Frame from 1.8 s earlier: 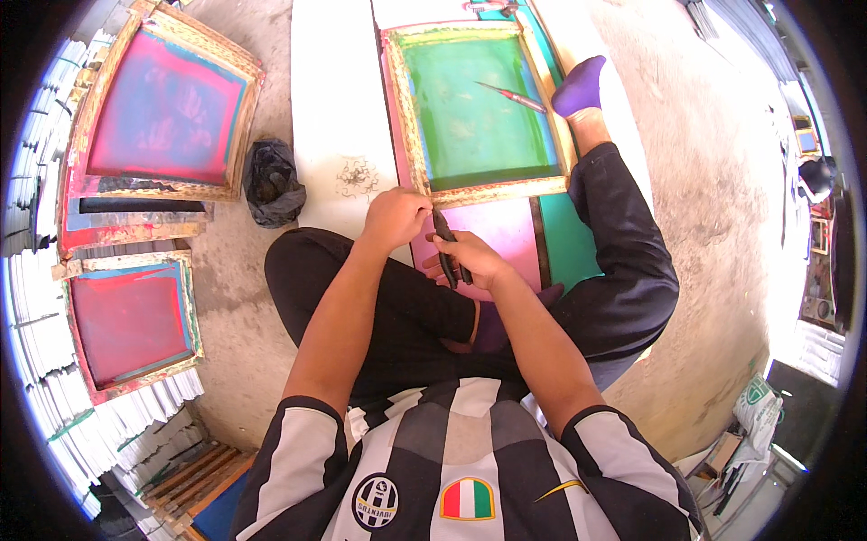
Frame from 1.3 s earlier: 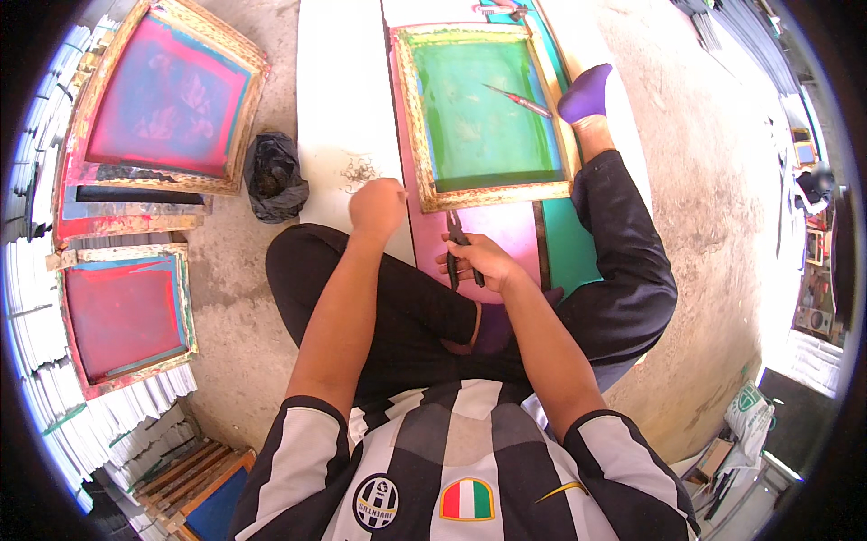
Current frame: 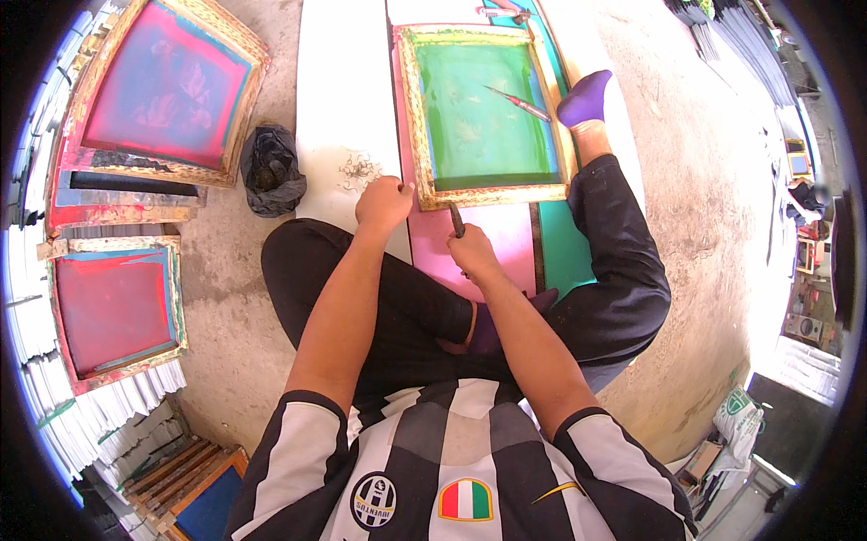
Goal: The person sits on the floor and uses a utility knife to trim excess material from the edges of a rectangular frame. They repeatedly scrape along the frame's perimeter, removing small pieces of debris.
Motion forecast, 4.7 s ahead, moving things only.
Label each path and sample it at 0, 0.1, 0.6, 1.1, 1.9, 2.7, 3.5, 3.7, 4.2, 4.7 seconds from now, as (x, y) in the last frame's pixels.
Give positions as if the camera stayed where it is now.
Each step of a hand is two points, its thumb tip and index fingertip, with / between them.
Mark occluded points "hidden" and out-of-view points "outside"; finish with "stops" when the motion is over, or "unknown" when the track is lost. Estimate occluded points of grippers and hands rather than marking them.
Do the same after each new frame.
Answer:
left hand: (412, 187)/(402, 194) (414, 189)/(405, 195) (417, 191)/(403, 203) (414, 191)/(403, 203) (419, 193)/(409, 197) (398, 249)/(395, 241) (371, 192)/(362, 188) (403, 214)/(397, 183) (394, 204)/(374, 171) (404, 209)/(399, 188)

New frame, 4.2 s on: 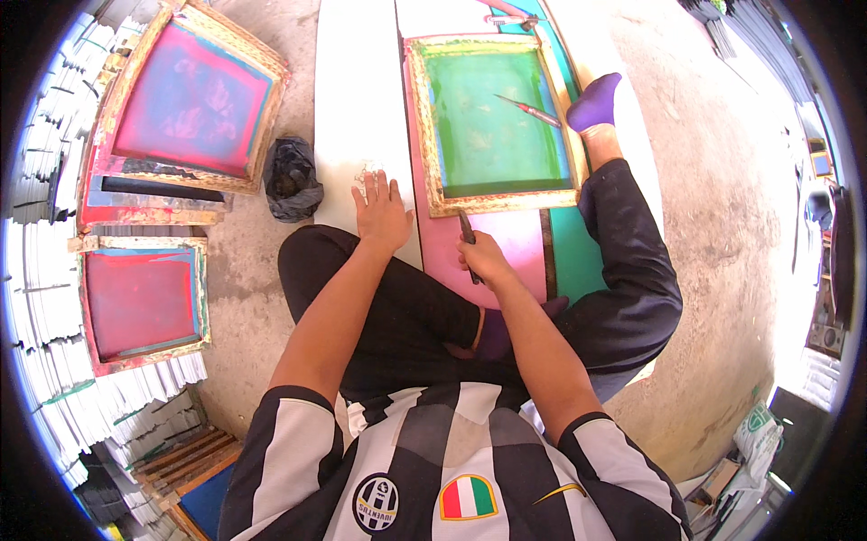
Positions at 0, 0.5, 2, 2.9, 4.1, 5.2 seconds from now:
left hand: (409, 211)/(390, 180) (419, 216)/(415, 195) (430, 224)/(429, 208) (424, 216)/(422, 207) (428, 223)/(424, 211) (425, 212)/(421, 213)
right hand: (458, 242)/(460, 246) (460, 242)/(467, 250) (466, 237)/(478, 237) (466, 243)/(469, 253) (467, 247)/(468, 249) (445, 245)/(448, 254)

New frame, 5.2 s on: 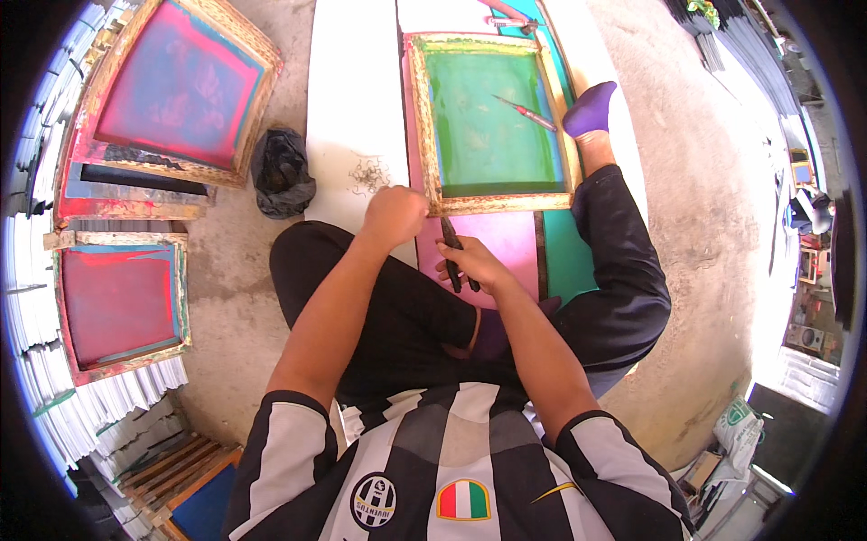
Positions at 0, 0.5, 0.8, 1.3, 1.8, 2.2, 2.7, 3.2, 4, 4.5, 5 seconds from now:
black-handled pliers: (451, 245) (469, 237) (468, 232) (463, 235) (463, 241) (440, 243) (463, 242) (465, 240) (464, 237) (455, 241) (455, 242)
left hand: (419, 211)/(415, 211) (367, 193)/(362, 188) (384, 191)/(372, 188) (416, 205)/(414, 207) (417, 202)/(413, 199) (422, 223)/(420, 216) (390, 204)/(381, 198) (381, 192)/(378, 188) (401, 190)/(387, 189) (399, 195)/(386, 202) (413, 194)/(402, 196)
right hand: (440, 244)/(441, 253) (455, 234)/(463, 249) (460, 235)/(465, 245) (462, 244)/(459, 247) (451, 251)/(452, 247) (430, 258)/(429, 254) (448, 241)/(451, 250) (451, 239)/(457, 250) (454, 243)/(460, 251) (444, 253)/(446, 249) (440, 254)/(442, 247)

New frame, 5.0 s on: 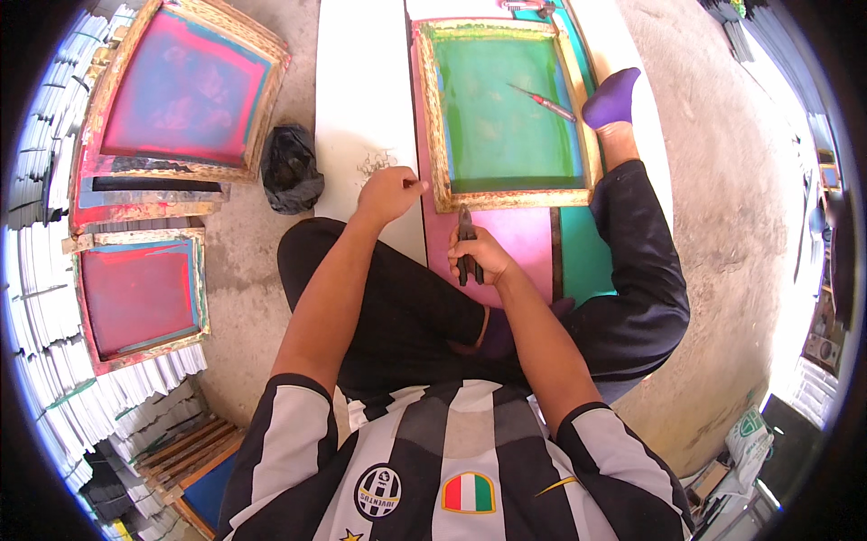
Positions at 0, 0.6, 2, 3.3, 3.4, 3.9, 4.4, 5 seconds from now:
black-handled pliers: (467, 238) (447, 234) (471, 235) (476, 238) (477, 236) (478, 233) (474, 231) (458, 241)
left hand: (424, 188)/(413, 189) (429, 202)/(427, 199) (439, 200)/(429, 203) (397, 187)/(397, 188) (392, 183)/(385, 184) (420, 193)/(413, 191) (429, 205)/(432, 205) (436, 215)/(436, 211)
right hand: (451, 250)/(454, 243) (434, 241)/(433, 243) (460, 243)/(462, 245) (460, 241)/(463, 245) (462, 240)/(466, 245) (466, 238)/(471, 245) (466, 240)/(466, 244) (445, 249)/(444, 249)

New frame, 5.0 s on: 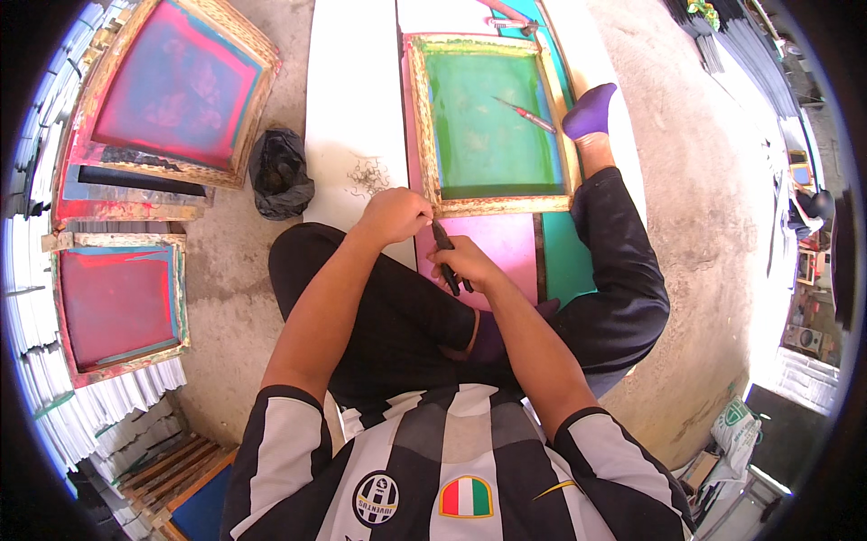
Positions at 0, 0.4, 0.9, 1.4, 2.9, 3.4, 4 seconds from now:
left hand: (423, 222)/(423, 218) (411, 203)/(408, 201) (399, 198)/(397, 197) (397, 193)/(392, 193) (410, 200)/(401, 203) stops
right hand: (432, 256)/(430, 256) (440, 229)/(427, 235) (440, 232)/(433, 244) (448, 241)/(450, 251) (439, 227)/(420, 235) (438, 224)/(415, 235) (439, 234)/(437, 246)

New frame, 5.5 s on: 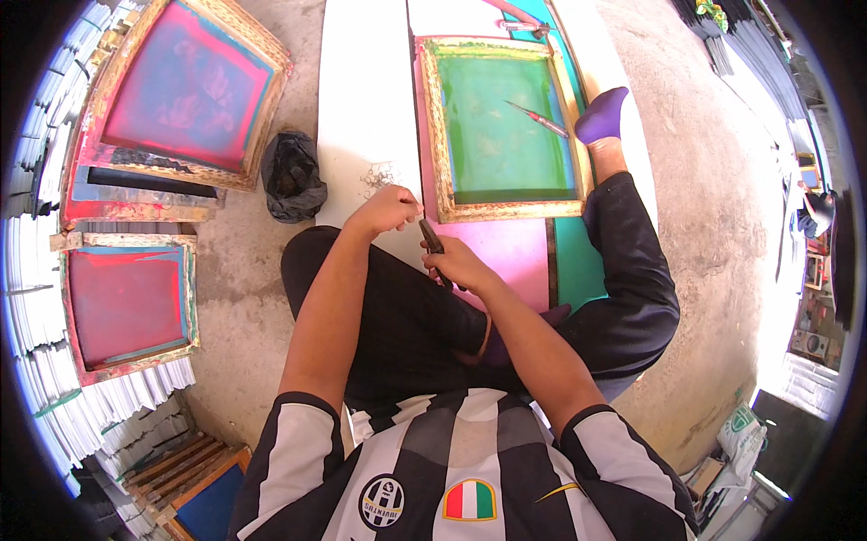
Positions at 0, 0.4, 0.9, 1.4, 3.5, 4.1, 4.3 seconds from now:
black-handled pliers: (433, 246) (460, 252) (459, 246) (455, 242) (458, 242) (456, 256) (448, 253)
left hand: (420, 208)/(414, 215) (407, 186)/(387, 196) (413, 188)/(393, 197) (414, 193)/(398, 198) (395, 191)/(391, 190) (415, 204)/(413, 199) (429, 229)/(430, 222)
right hand: (426, 255)/(425, 257) (448, 251)/(450, 260) (448, 248)/(453, 257) (455, 251)/(453, 253) (449, 255)/(448, 260) (442, 271)/(441, 268) (436, 271)/(436, 268)

